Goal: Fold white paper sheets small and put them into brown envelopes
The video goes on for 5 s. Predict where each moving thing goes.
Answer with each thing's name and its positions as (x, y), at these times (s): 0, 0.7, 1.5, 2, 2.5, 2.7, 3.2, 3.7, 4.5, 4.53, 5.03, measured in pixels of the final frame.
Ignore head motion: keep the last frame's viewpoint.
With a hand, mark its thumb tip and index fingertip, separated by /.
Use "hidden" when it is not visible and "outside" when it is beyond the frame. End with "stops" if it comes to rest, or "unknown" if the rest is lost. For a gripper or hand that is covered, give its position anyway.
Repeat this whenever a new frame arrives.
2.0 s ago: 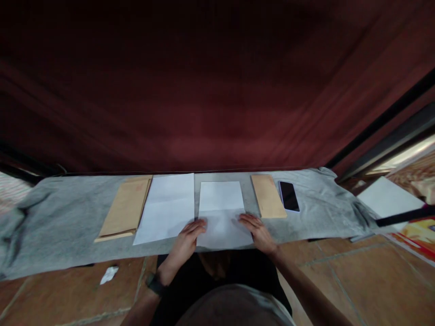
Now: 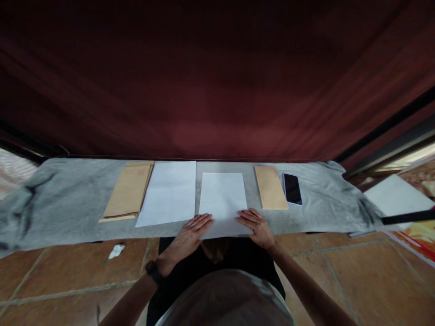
white paper sheet: (224, 205) (224, 202) (222, 194) stops
left hand: (203, 236)/(215, 224) (206, 228)/(209, 222) (205, 197)/(202, 200) (205, 189)/(201, 191) (205, 189)/(202, 191) (204, 189)/(201, 190) (227, 193)/(223, 183) (218, 194)/(218, 183) (223, 194)/(222, 185) (224, 195)/(223, 185) (218, 198)/(214, 187)
right hand: (244, 232)/(236, 220) (247, 222)/(243, 220) (242, 197)/(244, 200) (240, 188)/(244, 188) (229, 191)/(231, 181) (225, 194)/(227, 184) (229, 195)/(227, 184) (221, 192)/(219, 184) (230, 189)/(232, 179) stops

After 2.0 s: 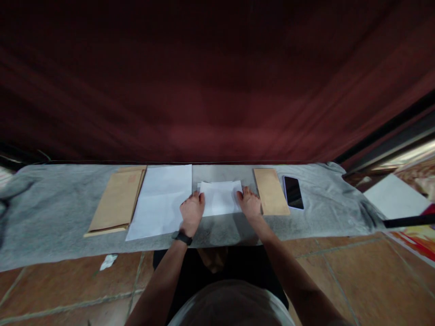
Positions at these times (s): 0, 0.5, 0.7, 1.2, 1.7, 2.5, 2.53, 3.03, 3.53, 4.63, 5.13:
left hand: (202, 196)/(198, 198) (202, 196)/(199, 197) (202, 195)/(198, 196) (226, 200)/(222, 188) (217, 200)/(216, 188) (222, 201)/(220, 190) (222, 201)/(221, 190) (216, 205)/(212, 193) (215, 206)/(213, 193) (201, 190)/(201, 189) (210, 219)/(207, 217)
right hand: (239, 193)/(244, 193) (228, 197)/(230, 186) (224, 200)/(226, 189) (228, 200)/(226, 189) (219, 198)/(217, 189) (229, 194)/(231, 184) (229, 194)/(231, 184) (229, 194)/(231, 184) (224, 196)/(225, 186) (236, 197)/(235, 186) (234, 231)/(227, 216)

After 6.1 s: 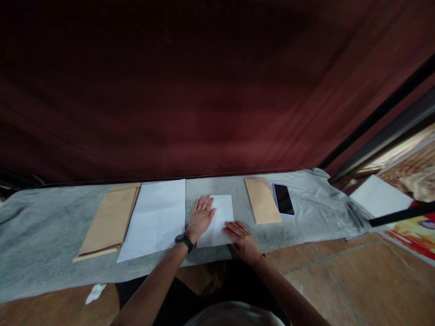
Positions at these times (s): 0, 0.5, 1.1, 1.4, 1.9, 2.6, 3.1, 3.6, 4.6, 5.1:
left hand: (214, 211)/(213, 200) (214, 246)/(219, 232) (214, 245)/(218, 232) (213, 242)/(217, 231) (197, 222)/(202, 217) (198, 224)/(202, 221) (199, 225)/(200, 227) (198, 227)/(196, 219) (220, 220)/(221, 208) (218, 223)/(216, 210)
right hand: (230, 245)/(222, 231) (235, 245)/(223, 232) (215, 213)/(211, 205) (223, 196)/(221, 191) (241, 207)/(228, 213) (233, 216)/(220, 222) (235, 211)/(237, 203) (219, 225)/(216, 213) (223, 215)/(221, 206) (224, 214)/(222, 204)

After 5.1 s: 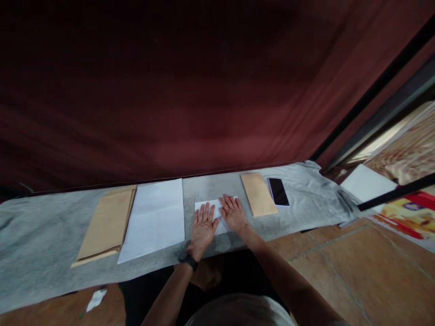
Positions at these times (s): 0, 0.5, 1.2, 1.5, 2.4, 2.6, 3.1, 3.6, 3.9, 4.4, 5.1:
left hand: (217, 219)/(214, 207) (225, 240)/(226, 226) (219, 226)/(221, 215) (220, 215)/(217, 203) (210, 215)/(207, 203) (218, 218)/(218, 205) (210, 224)/(208, 210) (220, 217)/(221, 205) (219, 216)/(220, 205) (209, 216)/(204, 205) (224, 234)/(223, 219)
right hand: (222, 210)/(220, 200) (221, 213)/(218, 204) (222, 216)/(219, 207) (223, 217)/(219, 207) (227, 215)/(230, 202) (227, 216)/(230, 203) (228, 215)/(230, 203) (228, 214)/(230, 203) (222, 227)/(222, 214) (231, 235)/(232, 219) (222, 210)/(220, 201)

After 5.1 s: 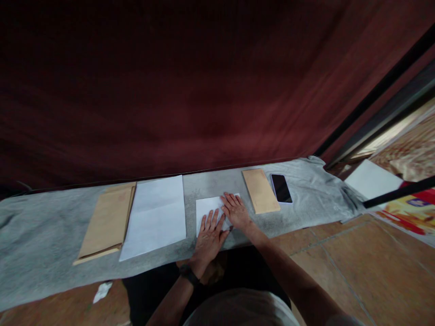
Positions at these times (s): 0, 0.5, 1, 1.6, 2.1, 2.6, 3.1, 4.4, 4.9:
left hand: (226, 231)/(225, 216) (222, 233)/(218, 217) (220, 212)/(217, 201) (220, 219)/(220, 207) (224, 228)/(224, 213) (226, 241)/(229, 225) (209, 223)/(202, 207) (225, 235)/(224, 222) (222, 205)/(224, 195)
right hand: (223, 207)/(221, 198) (231, 219)/(230, 206) (234, 220)/(234, 207) (231, 215)/(228, 204) (225, 209)/(221, 199) (225, 203)/(221, 197) (225, 197)/(221, 198) (240, 237)/(228, 226) (238, 239)/(229, 227)

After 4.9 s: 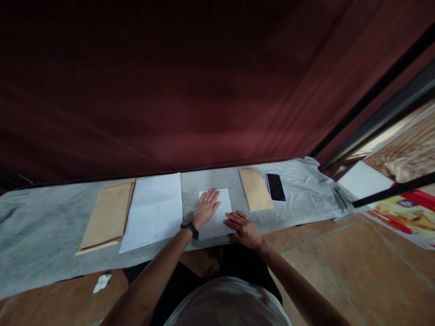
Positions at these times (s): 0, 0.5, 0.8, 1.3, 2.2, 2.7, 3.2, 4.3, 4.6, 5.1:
white paper sheet: (215, 214) (216, 213) (216, 213) (216, 212) (214, 208) (214, 204) (215, 204) (213, 209) (217, 217) (215, 209)
left hand: (218, 203)/(220, 193) (207, 238)/(213, 225) (201, 236)/(211, 225) (204, 235)/(211, 224) (203, 217)/(204, 220) (202, 202)/(201, 204) (202, 201)/(200, 199) (203, 227)/(207, 225) (198, 240)/(211, 234) (203, 218)/(204, 220)
right hand: (233, 235)/(224, 224) (232, 234)/(224, 224) (230, 234)/(224, 223) (230, 234)/(224, 224) (230, 214)/(230, 219) (226, 199)/(230, 202) (225, 198)/(229, 194) (231, 215)/(228, 214) (240, 231)/(229, 225) (230, 212)/(231, 215)

